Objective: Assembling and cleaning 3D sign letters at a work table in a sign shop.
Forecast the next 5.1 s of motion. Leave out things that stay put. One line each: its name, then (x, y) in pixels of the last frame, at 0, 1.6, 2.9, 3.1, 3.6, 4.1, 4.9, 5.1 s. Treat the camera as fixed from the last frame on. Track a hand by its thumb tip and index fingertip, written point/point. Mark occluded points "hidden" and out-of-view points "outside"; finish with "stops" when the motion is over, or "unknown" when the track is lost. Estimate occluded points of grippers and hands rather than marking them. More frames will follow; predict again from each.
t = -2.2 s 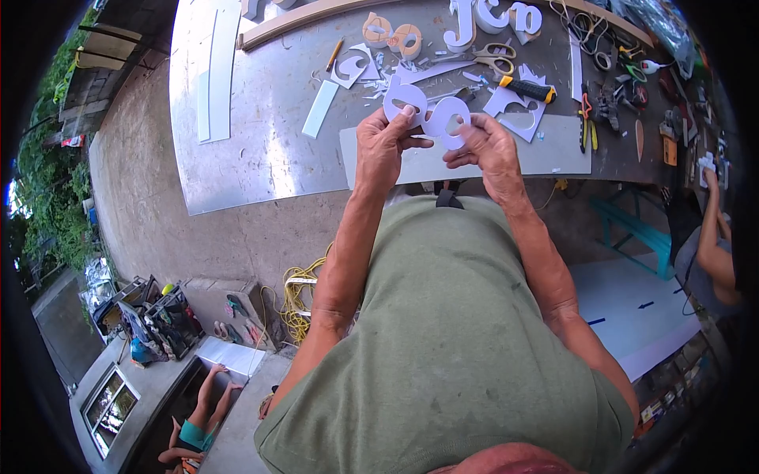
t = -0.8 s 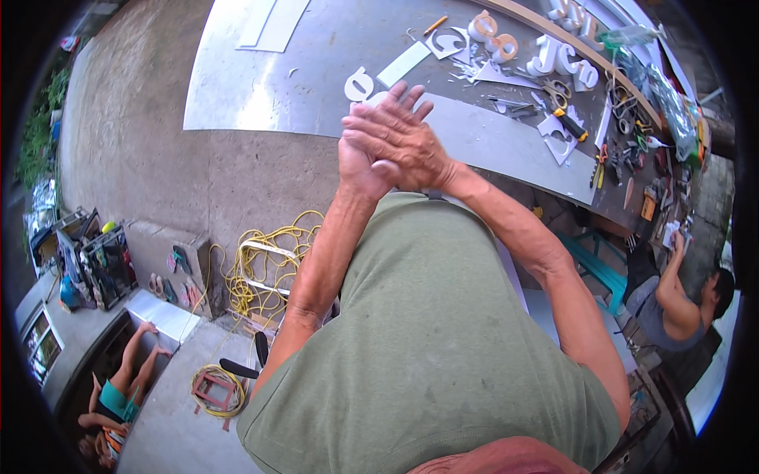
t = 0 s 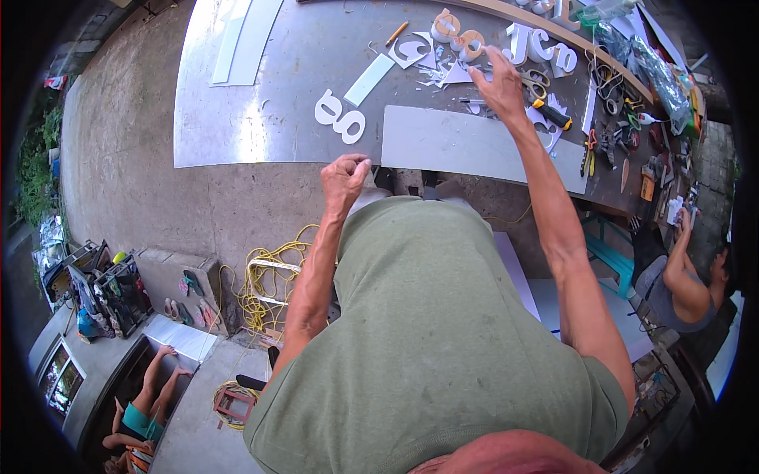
flat white letter g cutout: (339, 116) (350, 120) (309, 124) (307, 127) (306, 127) (302, 129) hidden hidden
3D letter g with brown paper face: (458, 36) (308, 141) (327, 124) (327, 127) (326, 128) (321, 128) (347, 115) (348, 120)
left hand: (368, 168)/(362, 168) (284, 136)/(286, 139) (299, 142)/(276, 133) (297, 141)/(279, 132) (289, 141)/(280, 136) (289, 144)/(282, 140) (251, 152)/(277, 102) (267, 134)/(281, 107)
right hand: (470, 68)/(485, 47) (368, 145)/(368, 136) (336, 115)/(329, 106) (328, 123)/(325, 111) (324, 137)/(318, 112) (317, 147)/(297, 111) (335, 103)/(311, 122) (329, 115)/(311, 129)

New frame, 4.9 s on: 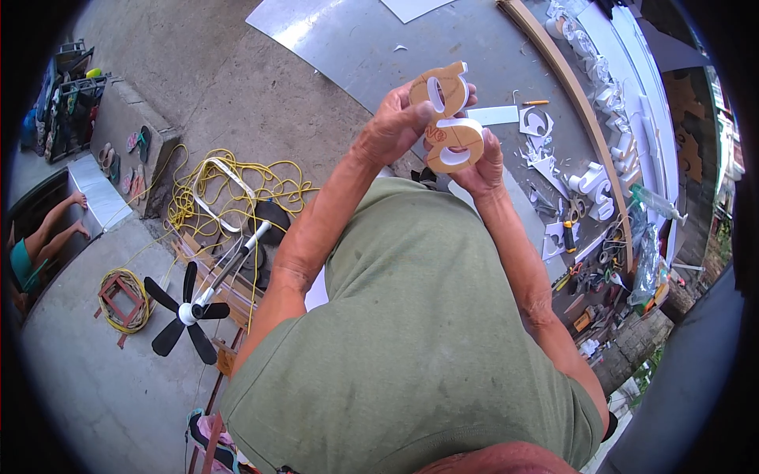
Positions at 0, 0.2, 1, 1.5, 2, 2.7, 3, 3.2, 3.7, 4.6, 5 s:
3D letter g with brown paper face: (447, 118) (446, 124) (437, 146) (440, 155) (444, 155) (465, 137) (468, 135) (468, 131) (476, 127) (455, 127) (425, 124)
left hand: (423, 107)/(457, 79) (443, 104)/(449, 83) (435, 118)/(443, 90) (442, 143)/(452, 100) (447, 149)/(457, 103) (473, 172)/(453, 83) (465, 177)/(453, 96) (461, 165)/(440, 88) (459, 158)/(448, 124) (457, 123)/(445, 102) (426, 104)/(427, 108)
right hand: (492, 128)/(441, 110) (488, 137)/(440, 118) (468, 134)/(460, 122) (469, 149)/(467, 138) (472, 150)/(473, 140) (495, 147)/(497, 113) (516, 142)/(511, 112) (526, 128)/(511, 106) (538, 123)/(522, 102) (504, 101)/(493, 94) (454, 85)/(449, 95)

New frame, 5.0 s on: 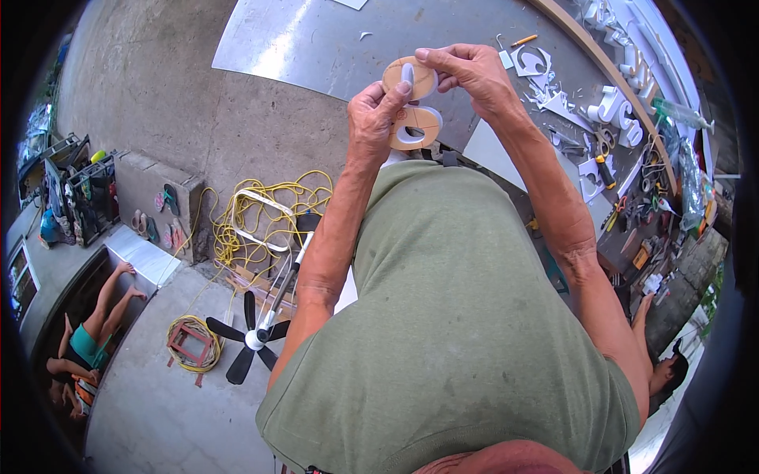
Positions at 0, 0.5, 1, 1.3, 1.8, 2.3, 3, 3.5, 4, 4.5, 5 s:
3D letter g with brown paper face: (412, 103) (370, 72) (380, 68) (396, 77) (409, 80) (410, 83) (421, 85) (424, 88) (423, 101) (406, 105) (410, 106)
left hand: (403, 85)/(409, 86) (339, 58)/(356, 50) (347, 55)/(374, 42) (370, 65)/(391, 52) (397, 69)/(384, 36) (402, 73)/(388, 36) (429, 97)/(390, 37) (436, 109)/(389, 39) (436, 110)/(395, 47) (402, 87)/(400, 66) (408, 89)/(399, 61)
right hand: (423, 55)/(426, 65) (432, 92)/(418, 75) (412, 109)/(401, 69) (443, 64)/(426, 51) (448, 60)/(434, 47) (449, 62)/(436, 51) (459, 66)/(453, 33) (463, 73)/(456, 37) (462, 73)/(452, 51) (442, 57)/(429, 69) (431, 73)/(424, 74)

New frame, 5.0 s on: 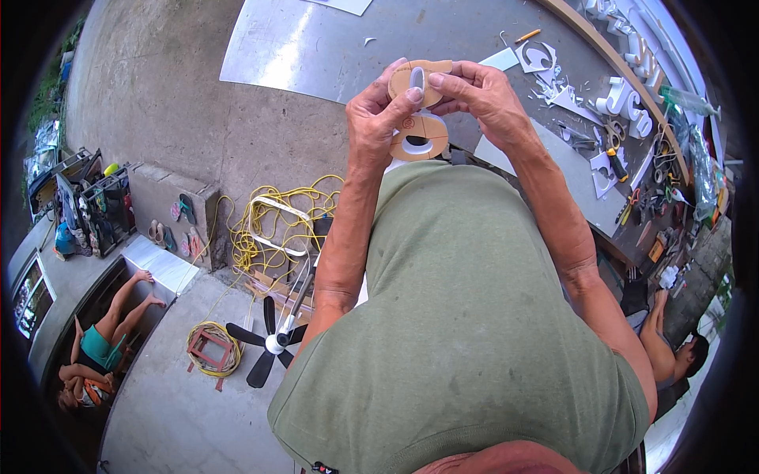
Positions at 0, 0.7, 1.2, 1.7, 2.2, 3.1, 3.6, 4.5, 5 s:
3D letter g with brown paper face: (419, 110) (436, 65) (444, 52) (446, 69) (444, 76) (425, 74) (417, 78) (424, 53) (424, 53)
left hand: (415, 94)/(405, 66) (424, 93)/(408, 65) (421, 81)/(401, 43) (453, 93)/(419, 34) (447, 93)/(422, 45) (410, 96)/(404, 90) (370, 99)/(362, 96) (303, 146)/(320, 139) (439, 173)/(461, 144)
right hand: (437, 77)/(430, 78) (464, 38)/(451, 39) (480, 30)/(462, 20) (499, 59)/(484, 23) (492, 64)/(475, 31) (440, 53)/(434, 56) (429, 58)/(428, 59) (545, 51)/(534, 37) (458, 132)/(460, 101)

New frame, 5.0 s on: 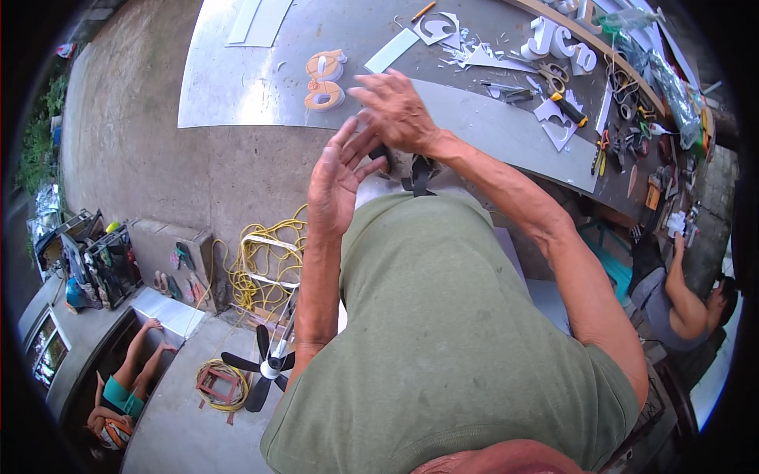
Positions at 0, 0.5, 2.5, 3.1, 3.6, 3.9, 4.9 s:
flat white letter g cutout: hidden hidden (383, 92) (412, 76) (419, 75) (415, 73) (421, 79)
gray rolled sandpaper: (502, 92) (502, 92) (502, 92) (497, 76) (447, 69) (448, 69) (457, 60)
left hand: (318, 147)/(359, 123) (351, 100)/(299, 77) (396, 77)/(396, 75) (430, 69)/(425, 57) (435, 76)/(433, 66) (430, 72)/(429, 62) (436, 67)/(434, 62)
right hand: (360, 115)/(355, 87) (444, 142)/(444, 131) (517, 107)/(527, 89) (500, 71)/(498, 65) (448, 55)/(451, 64) (447, 57)/(449, 66) (456, 46)/(457, 56)

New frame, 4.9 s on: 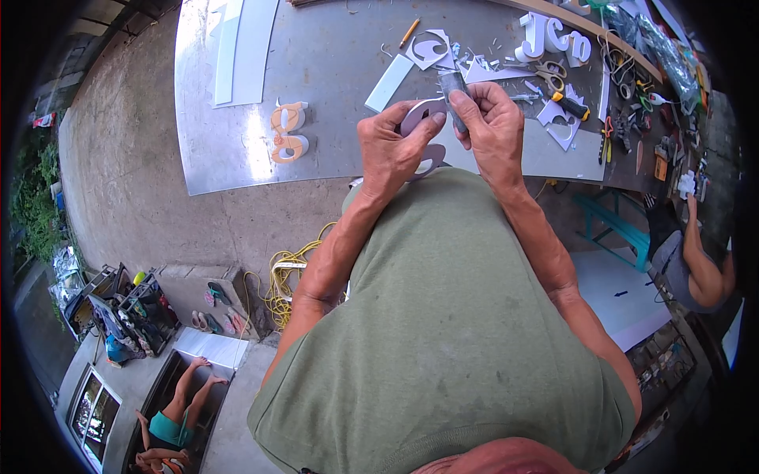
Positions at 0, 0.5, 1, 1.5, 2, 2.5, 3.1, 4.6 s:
flat white letter g cutout: (425, 133) (434, 129) (419, 134) (411, 135) (408, 120) (436, 83) (419, 84) (436, 83)
gray rolled sandpaper: (457, 101) (460, 101) (478, 98) (435, 128) (454, 129) (477, 101) (456, 114) (445, 127)
left hand: (438, 118)/(433, 110) (438, 121)/(436, 116) (416, 104)/(420, 96) (413, 102)/(417, 98) (397, 86)/(402, 83) (436, 128)/(436, 101) (383, 67)/(432, 68) (405, 70)/(449, 70)
right hand: (454, 93)/(457, 100) (446, 98)/(450, 104) (483, 88)/(481, 93) (437, 126)/(440, 121) (451, 125)/(452, 124) (473, 100)/(476, 94) (449, 114)/(454, 111) (441, 128)/(444, 121)

